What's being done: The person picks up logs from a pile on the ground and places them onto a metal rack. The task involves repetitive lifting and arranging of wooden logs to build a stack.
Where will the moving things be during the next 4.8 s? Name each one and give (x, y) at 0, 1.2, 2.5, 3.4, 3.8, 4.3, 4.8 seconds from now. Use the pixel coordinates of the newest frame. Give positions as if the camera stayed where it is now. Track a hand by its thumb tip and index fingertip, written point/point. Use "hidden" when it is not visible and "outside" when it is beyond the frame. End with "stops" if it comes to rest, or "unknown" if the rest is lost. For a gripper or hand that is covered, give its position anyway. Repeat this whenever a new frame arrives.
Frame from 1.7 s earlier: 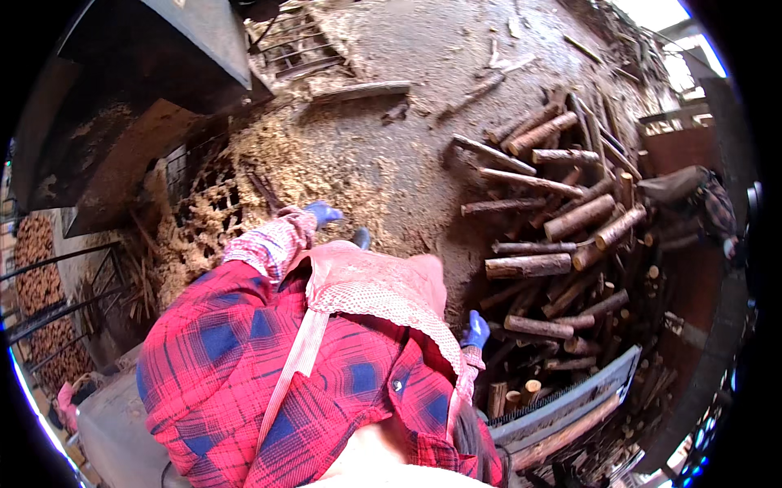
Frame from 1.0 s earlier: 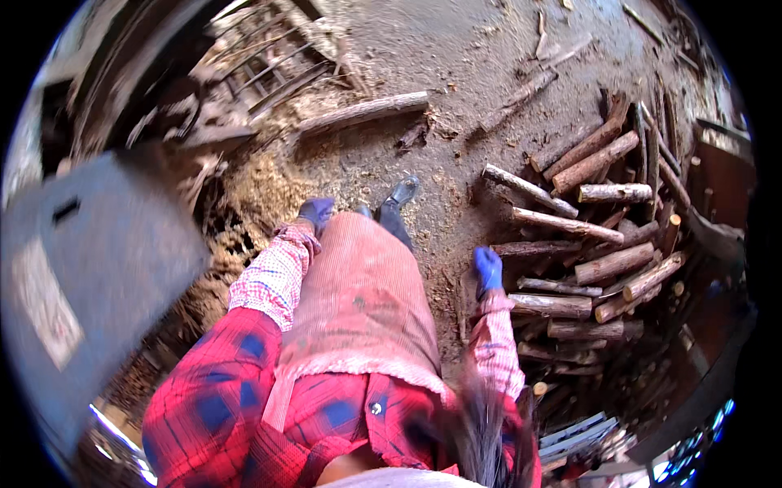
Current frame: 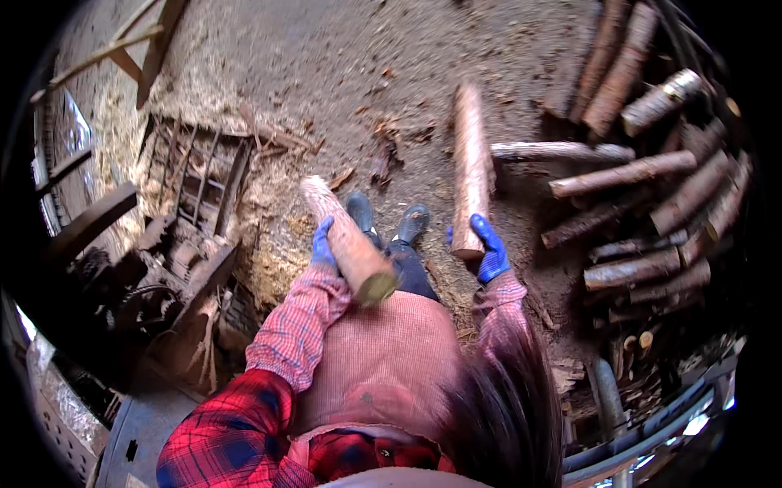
long rough grey-brown log: (348, 242) (638, 438) (598, 485) outside (652, 454) (631, 470) (631, 470)
slender reddish-brown log: (470, 171) outside outside stops
left hand: (328, 215)/(352, 212) (634, 439)/(645, 417) (595, 480)/(609, 465) outside (586, 443)/(598, 426) (491, 395)/(483, 395) (502, 362)/(493, 365)
right hand: (477, 218)/(462, 214) outside/(591, 483) (585, 480)/(592, 468) outside (633, 449)/(645, 451) (616, 453)/(624, 459) (509, 414)/(513, 406)

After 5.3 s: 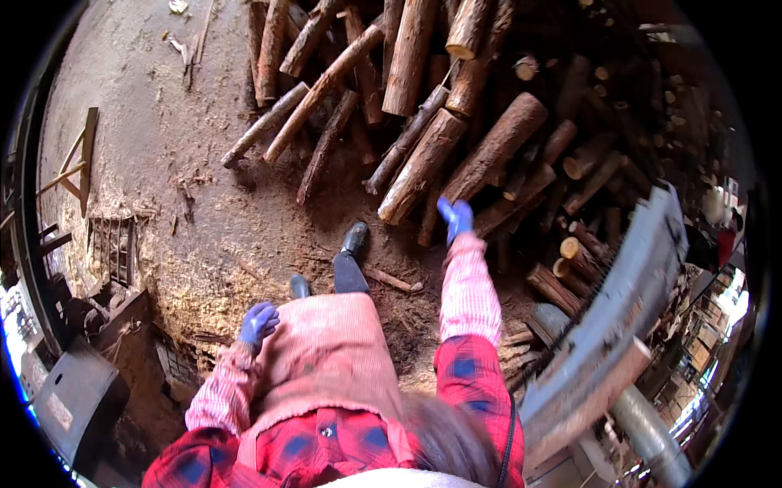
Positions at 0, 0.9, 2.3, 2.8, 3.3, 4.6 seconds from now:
thick log with pale stripped patch: (423, 167) (384, 251) (606, 386) (584, 430) stops
thick rough brown log: (494, 148) (494, 148) (494, 148) (494, 148) (494, 148) (430, 245)
left hand: (270, 311)/(271, 313) (394, 241)/(391, 242) (415, 345)/(405, 314) (251, 297)/(248, 300) (277, 263)/(275, 272) (425, 244)/(424, 253)
right hand: (437, 197)/(440, 201) (406, 256)/(380, 247) (575, 406)/(614, 398) (543, 392)/(581, 385) (468, 216)/(485, 204) (435, 254)/(415, 250)

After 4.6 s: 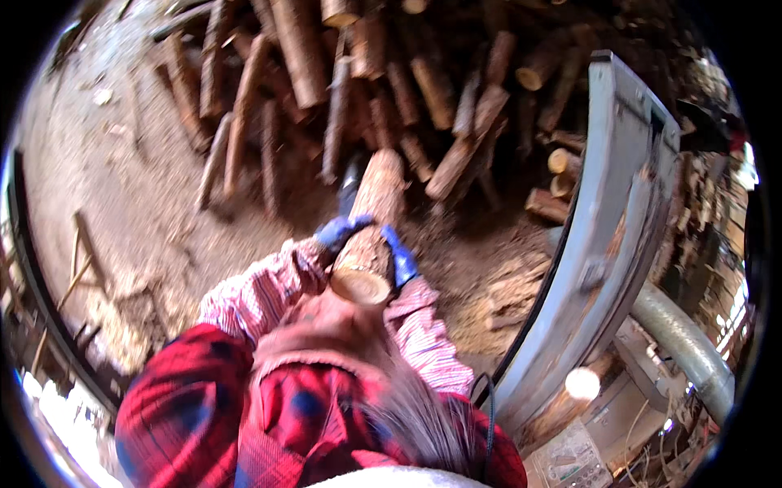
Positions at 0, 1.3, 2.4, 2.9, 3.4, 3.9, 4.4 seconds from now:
thick rough brown log: (371, 226) (594, 382) hidden hidden hidden (569, 402) (569, 402)
thick smooth reddish log: (299, 49) (299, 49) (299, 49) (296, 60) (281, 80) (305, 239) (592, 442)
left hand: (369, 226)/(377, 232) (302, 327)/(296, 320) (285, 260)/(286, 270) (319, 91)/(307, 93) (284, 110)/(297, 115) (302, 267)/(325, 262) (496, 462)/(539, 417)
right hand: (381, 232)/(366, 233) (566, 377)/(609, 369) (342, 143)/(353, 137) (302, 72)/(317, 68) (310, 91)/(297, 102) (336, 238)/(324, 241) (550, 431)/(592, 376)

